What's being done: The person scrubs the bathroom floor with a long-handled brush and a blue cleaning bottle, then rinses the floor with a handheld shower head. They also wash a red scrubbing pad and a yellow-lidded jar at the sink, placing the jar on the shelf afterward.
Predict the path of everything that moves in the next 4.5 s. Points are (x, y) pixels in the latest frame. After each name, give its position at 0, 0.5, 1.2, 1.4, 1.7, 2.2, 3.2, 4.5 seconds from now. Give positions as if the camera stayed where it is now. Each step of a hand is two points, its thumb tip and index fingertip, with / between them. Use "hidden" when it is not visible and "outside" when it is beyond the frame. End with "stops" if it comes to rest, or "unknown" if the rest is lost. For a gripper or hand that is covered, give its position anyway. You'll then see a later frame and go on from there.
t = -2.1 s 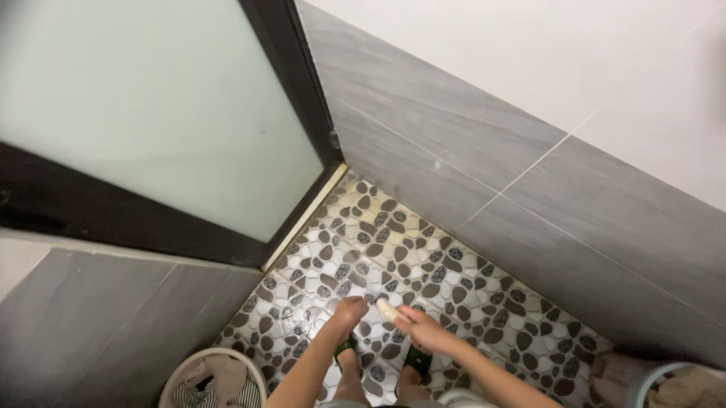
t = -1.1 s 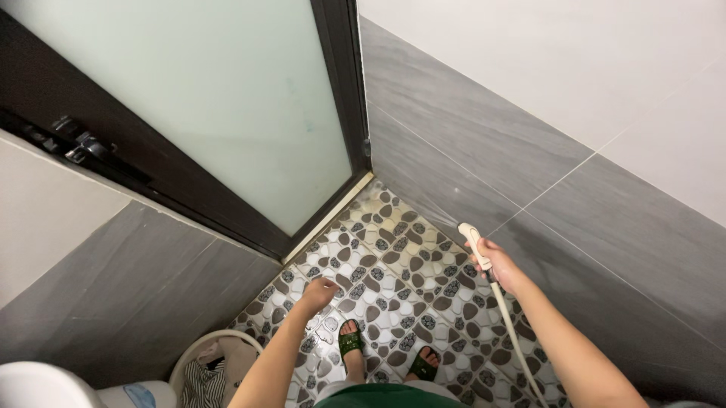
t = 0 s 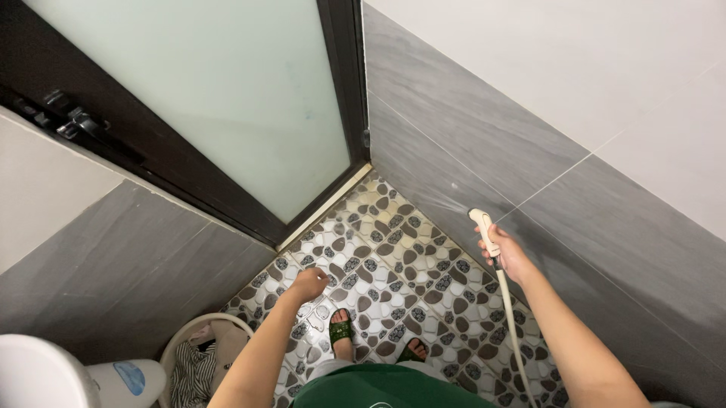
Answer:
cream handheld sprayer with hose: (485, 230) (488, 229) (486, 230) (487, 230) (486, 230) (484, 231) (472, 241) (449, 255)
left hand: (329, 281)/(325, 279) (333, 279)/(329, 276) (328, 282)/(324, 280) (326, 282)/(323, 280) (325, 282)/(323, 280) (321, 280)/(318, 277) (303, 296)/(299, 293) (297, 312)/(295, 309)
right hand: (492, 225)/(476, 232) (493, 222)/(477, 229) (492, 223)/(476, 230) (493, 224)/(476, 231) (492, 224)/(475, 230) (489, 226)/(473, 231) (478, 235)/(463, 243) (452, 251)/(441, 257)

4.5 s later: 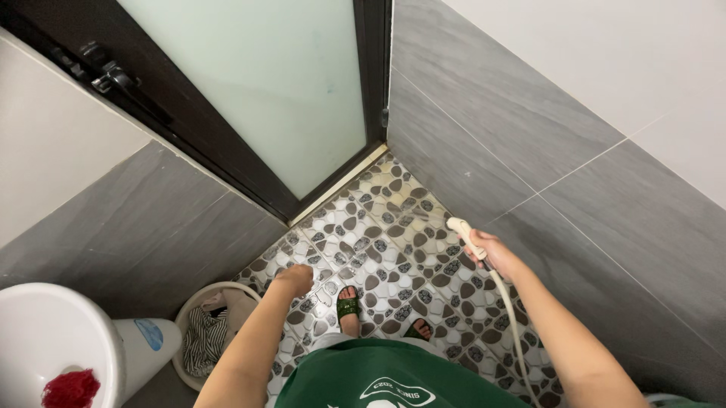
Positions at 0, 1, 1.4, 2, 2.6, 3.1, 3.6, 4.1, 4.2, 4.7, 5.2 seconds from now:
cream handheld sprayer with hose: (466, 236) (459, 238) (417, 261) (418, 246) (428, 235) (474, 217) (495, 214) (489, 228) stops
left hand: (311, 283)/(309, 280) (312, 282)/(311, 278) (314, 280)/(314, 276) (302, 280)/(301, 276) (301, 262)/(301, 260) (318, 245)/(317, 241) (325, 245)/(323, 241) (332, 248)/(331, 244) stops
right hand: (470, 232)/(458, 237) (461, 239)/(454, 239) (419, 265)/(415, 263) (418, 249)/(416, 246) (431, 238)/(427, 235) (479, 214)/(467, 218) (502, 208)/(485, 213) (495, 220)/(480, 224) stops

